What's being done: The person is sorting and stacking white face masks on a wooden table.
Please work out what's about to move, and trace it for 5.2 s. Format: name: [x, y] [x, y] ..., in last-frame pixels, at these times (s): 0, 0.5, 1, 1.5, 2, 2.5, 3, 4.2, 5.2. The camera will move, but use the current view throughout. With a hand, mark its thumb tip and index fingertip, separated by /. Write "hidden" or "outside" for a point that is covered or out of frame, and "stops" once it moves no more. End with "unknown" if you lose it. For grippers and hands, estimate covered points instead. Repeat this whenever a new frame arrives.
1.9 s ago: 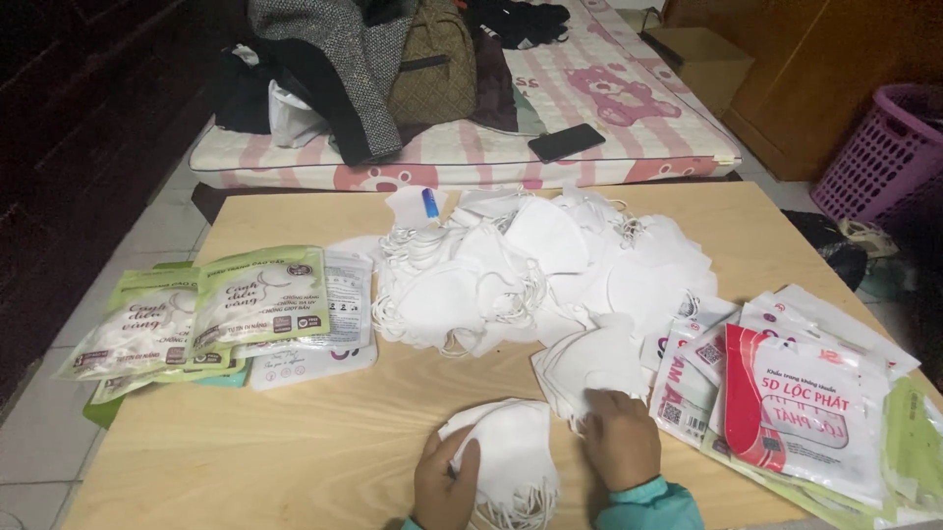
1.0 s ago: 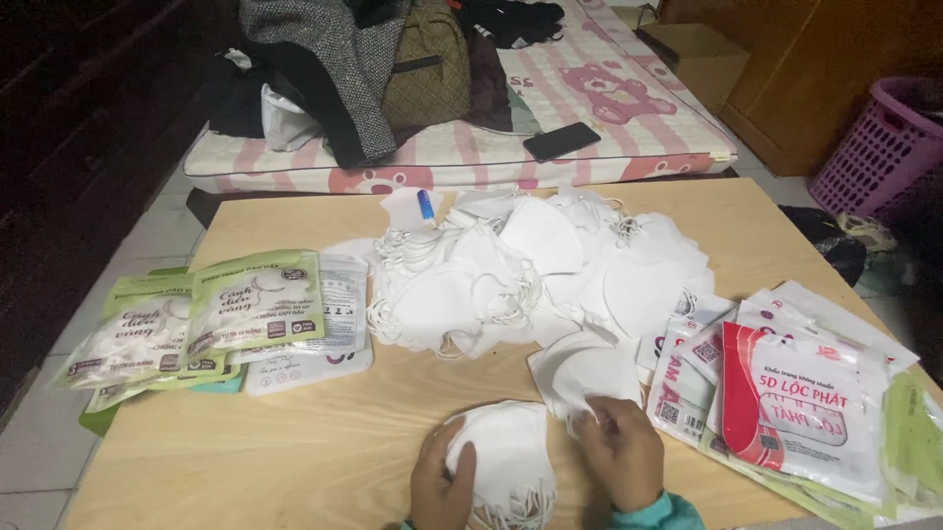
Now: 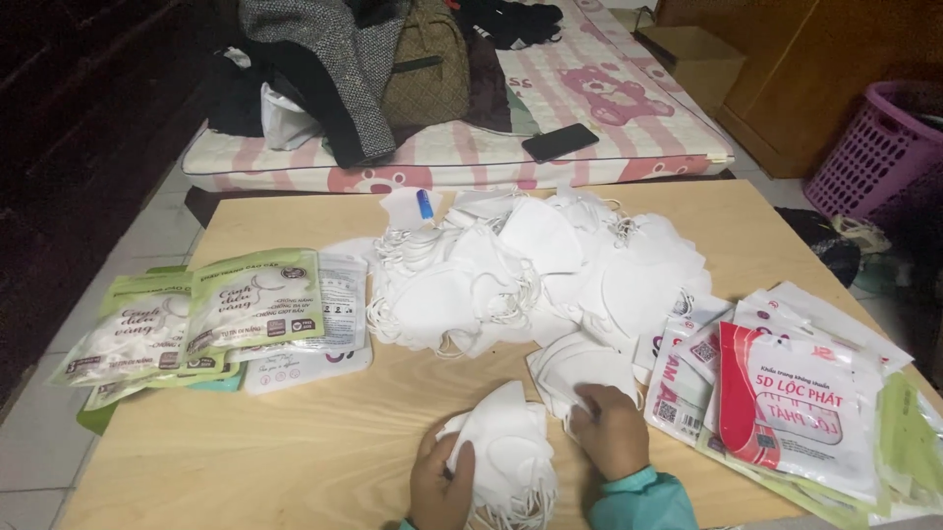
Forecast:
stack of white face masks: [505, 456] [496, 456] [509, 458] [510, 454] [501, 455] [506, 450] [495, 444] [496, 440] [507, 451]
white face mask: [589, 374] [581, 406] [580, 417] [592, 417] [508, 446] [507, 445] hidden hidden hidden
left hand: [471, 452]/[472, 434] [468, 448]/[471, 426] [473, 452]/[474, 436] [474, 450]/[472, 434] [476, 449]/[474, 433] [474, 451]/[452, 415] [478, 455]/[476, 434] [471, 451]/[474, 433] [472, 451]/[457, 413]
right hand: [579, 415]/[580, 391] [526, 452]/[523, 433] [580, 444]/[596, 417] [610, 446]/[617, 427] [522, 447]/[525, 405] [576, 395]/[575, 377] [511, 469]/[508, 447] [490, 474]/[487, 454] [597, 401]/[594, 382]

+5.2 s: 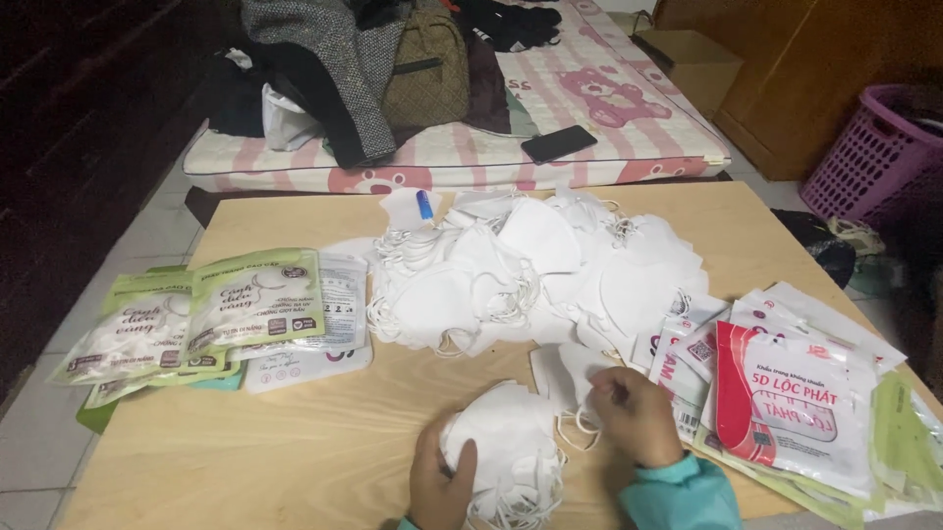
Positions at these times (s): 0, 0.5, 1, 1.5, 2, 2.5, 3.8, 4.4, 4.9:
stack of white face masks: [505, 450] [489, 448] [506, 450] [502, 449] [503, 451] [505, 452] [582, 379] [589, 370] [589, 370]
stack of white face masks: hidden hidden hidden hidden hidden hidden [413, 449] [483, 445] [498, 432]
left hand: [471, 451]/[455, 414] [471, 450]/[472, 430] [470, 450]/[471, 430] [467, 446]/[461, 418] [468, 450]/[470, 428] [468, 447]/[467, 428] [377, 461]/[379, 444] [458, 452]/[465, 430] [480, 439]/[482, 427]
right hand: [593, 399]/[590, 381] [510, 462]/[507, 456] [570, 402]/[567, 389] [583, 413]/[576, 395] [551, 405]/[549, 387] [566, 401]/[564, 382] [551, 432]/[536, 406] [577, 409]/[580, 393] [517, 468]/[511, 453]

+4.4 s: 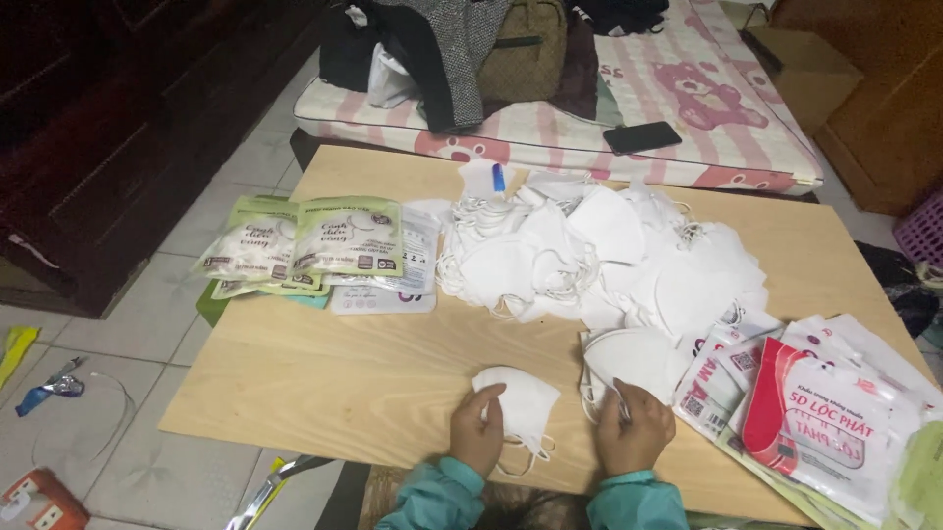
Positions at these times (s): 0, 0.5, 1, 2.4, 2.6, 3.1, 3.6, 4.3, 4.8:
stack of white face masks: [519, 405] [533, 398] [529, 380] [528, 382] [532, 375] [527, 386] [529, 391] [529, 402] [530, 400]
left hand: [495, 405]/[505, 388] [517, 399]/[520, 390] [500, 375]/[500, 350] [510, 381]/[514, 368] [507, 384]/[505, 374] [497, 380]/[496, 349] [502, 382]/[511, 371] [506, 389]/[505, 367] [505, 388]/[513, 376]
right hand: [610, 396]/[616, 383] [548, 428]/[545, 414] [608, 392]/[617, 367] [584, 386]/[584, 370] [522, 397]/[522, 381] [627, 392]/[649, 372] [641, 382]/[650, 373] [602, 392]/[618, 357] [613, 396]/[619, 377]

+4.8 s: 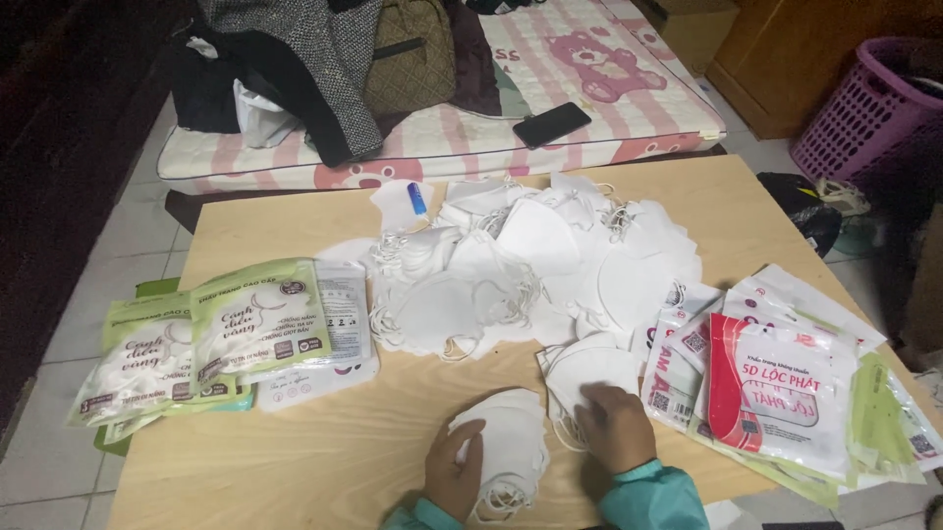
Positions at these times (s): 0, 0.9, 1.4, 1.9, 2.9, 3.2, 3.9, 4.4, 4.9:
left hand: [477, 441]/[482, 426] [480, 444]/[484, 431] [472, 444]/[467, 424] [474, 443]/[465, 406] [470, 441]/[467, 417] [473, 442]/[476, 424] [469, 444]/[458, 411] [471, 446]/[476, 426] [474, 442]/[480, 430]
right hand: [584, 413]/[585, 391] [536, 447]/[533, 440] [566, 419]/[568, 398] [575, 416]/[581, 396] [572, 420]/[575, 396] [557, 432]/[558, 419] [572, 420]/[574, 390] [576, 416]/[574, 401] [529, 448]/[521, 432]

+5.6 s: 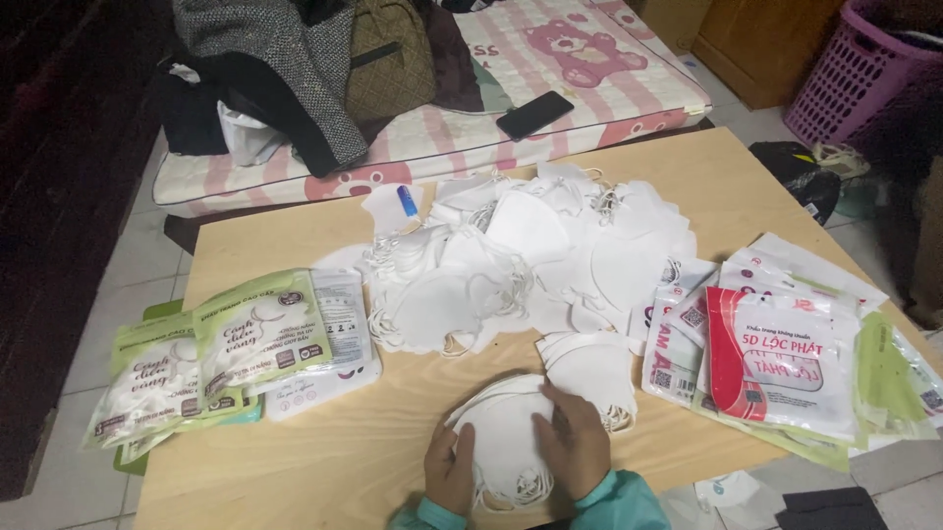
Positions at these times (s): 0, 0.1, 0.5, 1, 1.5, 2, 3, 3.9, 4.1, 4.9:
left hand: [471, 434]/[475, 439] [468, 433]/[469, 451] [456, 435]/[466, 418] [469, 434]/[468, 419] [472, 437]/[457, 407] [474, 439]/[473, 422] [480, 441]/[481, 428] [478, 441]/[478, 427] [480, 440]/[476, 427] [466, 441]/[468, 430]
right hand: [539, 425]/[545, 393] [550, 418]/[551, 396] [563, 403]/[561, 397] [567, 410]/[573, 380] [538, 421]/[537, 402] [552, 404]/[552, 383] [514, 452]/[510, 444] [546, 403]/[544, 380] [558, 392]/[567, 366] [564, 410]/[559, 401]

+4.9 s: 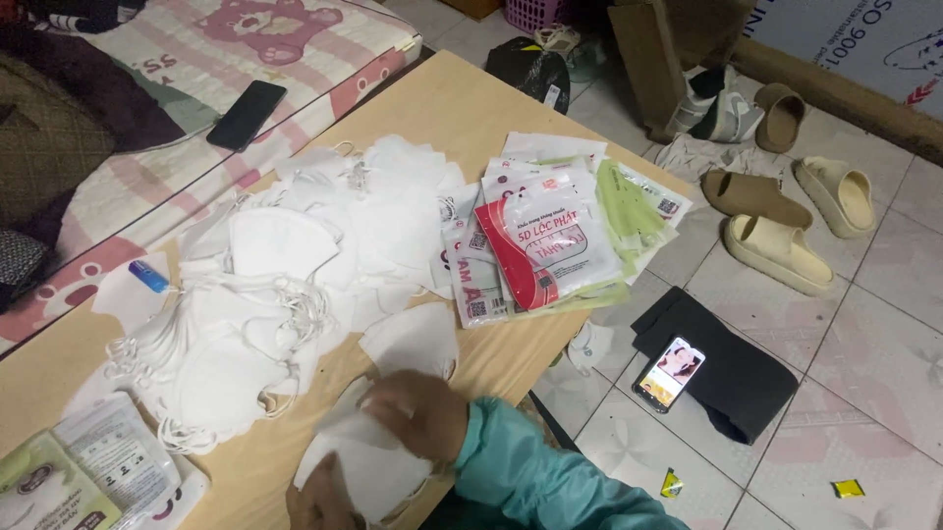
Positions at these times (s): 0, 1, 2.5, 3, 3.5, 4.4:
stack of white face masks: [362, 459] [368, 453] [374, 456] [364, 461] [373, 459] [342, 477]
left hand: [339, 479]/[336, 468] [339, 475]/[326, 466] [339, 481]/[311, 462] [331, 491]/[332, 460] [332, 482]/[332, 465] [321, 495]/[290, 470]
right hand: [374, 414]/[369, 407] [410, 363]/[405, 355] [430, 368]/[422, 353] [393, 433]/[372, 431] [418, 375]/[412, 345] [370, 459]/[358, 458]

